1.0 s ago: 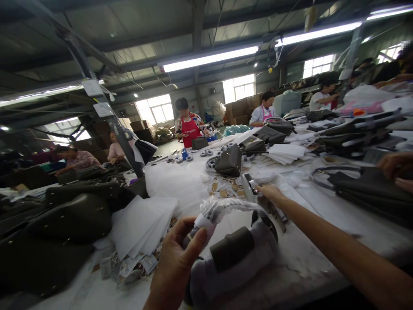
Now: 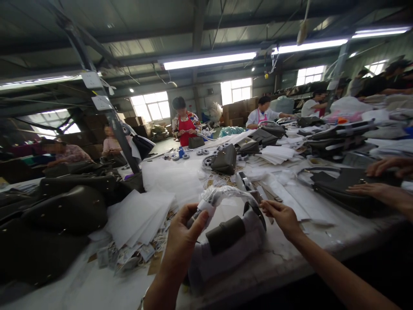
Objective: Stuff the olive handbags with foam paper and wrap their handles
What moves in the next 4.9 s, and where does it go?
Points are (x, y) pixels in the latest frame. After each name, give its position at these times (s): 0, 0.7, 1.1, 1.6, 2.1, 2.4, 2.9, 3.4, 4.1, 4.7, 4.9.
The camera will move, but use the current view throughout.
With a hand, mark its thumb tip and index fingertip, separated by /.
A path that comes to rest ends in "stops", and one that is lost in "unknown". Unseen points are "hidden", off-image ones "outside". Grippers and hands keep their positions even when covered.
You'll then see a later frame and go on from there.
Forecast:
olive handbag wrapped in foam paper: (226, 239) (220, 243) (221, 245) (228, 241) (229, 241) (229, 242) (232, 242) (231, 245) (228, 255) (215, 232) (215, 235)
left hand: (207, 211)/(204, 210) (216, 221)/(211, 218) (215, 227)/(212, 221) (220, 227)/(213, 222) (220, 227)/(213, 223) (221, 228)/(214, 224) (221, 231)/(216, 228) (217, 228)/(208, 216) (163, 240)/(162, 232) (159, 242)/(161, 238) (169, 234)/(166, 232)
right hand: (260, 203)/(262, 203) (216, 220)/(219, 230) (216, 223)/(223, 236) (226, 233)/(220, 230) (228, 236)/(220, 232) (228, 235)/(225, 233) (228, 233)/(227, 220) (223, 228)/(221, 217) (213, 181)/(213, 178) (227, 195)/(223, 202) (232, 210)/(228, 202)

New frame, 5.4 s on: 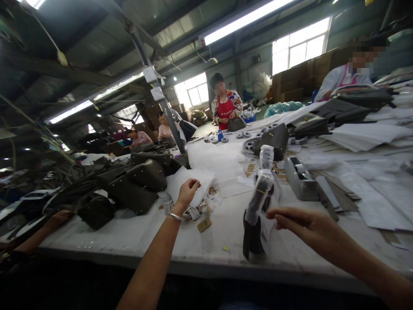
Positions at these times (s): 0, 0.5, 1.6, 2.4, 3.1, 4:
small hang tag with string: (201, 193) (222, 195) (198, 182) hidden hidden (250, 210)
left hand: (201, 180)/(200, 181) (209, 164)/(208, 159) (194, 160)/(194, 155) (250, 200)/(250, 196) (237, 198)/(241, 204) (248, 209)/(249, 198)
right hand: (276, 219)/(268, 214) (235, 207)/(228, 191) (214, 198)/(216, 181) (277, 204)/(274, 207) (269, 208)/(264, 201) (262, 211)/(255, 204)

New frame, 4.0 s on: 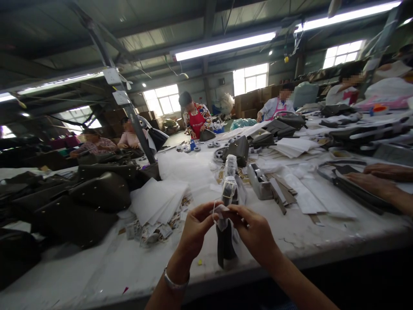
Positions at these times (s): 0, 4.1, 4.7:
olive handbag with gold clasp: (237, 151) (235, 146) (251, 209)
right hand: (232, 215)/(225, 209) (242, 148)/(240, 150) (262, 218)/(258, 225)

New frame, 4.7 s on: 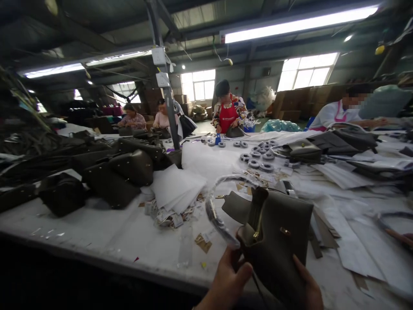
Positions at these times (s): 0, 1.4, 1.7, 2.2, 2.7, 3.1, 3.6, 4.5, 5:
olive handbag with gold clasp: (277, 241) (276, 267) (283, 279) (295, 287) (294, 284) (291, 285) (290, 286) (292, 285) (294, 286)
left hand: (247, 258)/(243, 232) (214, 203)/(208, 208) (233, 212)/(220, 222) (322, 245)/(296, 238) (259, 217)/(260, 221) (229, 204)/(236, 204) (221, 205)/(229, 203) (227, 205)/(232, 197) (234, 207)/(235, 197)
right hand: (287, 255)/(277, 257) (311, 307)/(294, 297) (311, 265)/(308, 241) (316, 265)/(309, 251) (328, 275)/(321, 260) (326, 281)/(318, 265) (328, 291)/(321, 277) (340, 297)/(329, 281) (340, 290)/(330, 270)

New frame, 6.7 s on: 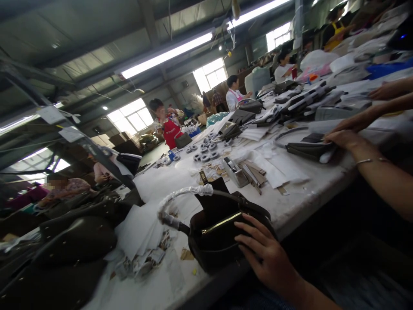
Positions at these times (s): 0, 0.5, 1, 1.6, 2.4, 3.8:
olive handbag with gold clasp: (226, 231) (226, 231) (226, 231) (227, 234) (222, 233) (217, 229)
right hand: (245, 244)/(235, 239) (246, 246)/(236, 241) (245, 241)/(237, 238) (222, 185)/(213, 182) (238, 189)/(233, 189) (237, 225)/(225, 207)

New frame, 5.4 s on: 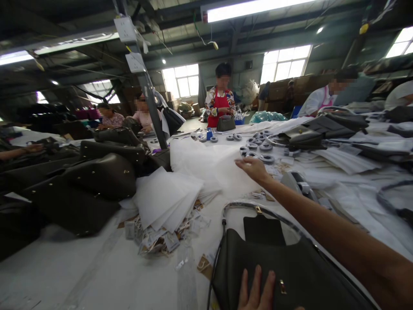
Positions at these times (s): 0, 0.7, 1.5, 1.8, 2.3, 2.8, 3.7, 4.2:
white foam paper sheet: (229, 171) (284, 274) (283, 274) (281, 271) (286, 271) (285, 272) (284, 280) hidden
right hand: (236, 165)/(235, 165) outside/(296, 309) (282, 306)/(262, 264) (281, 304)/(262, 263) (300, 288)/(287, 276) (297, 295)/(282, 290) outside/(276, 269) unknown

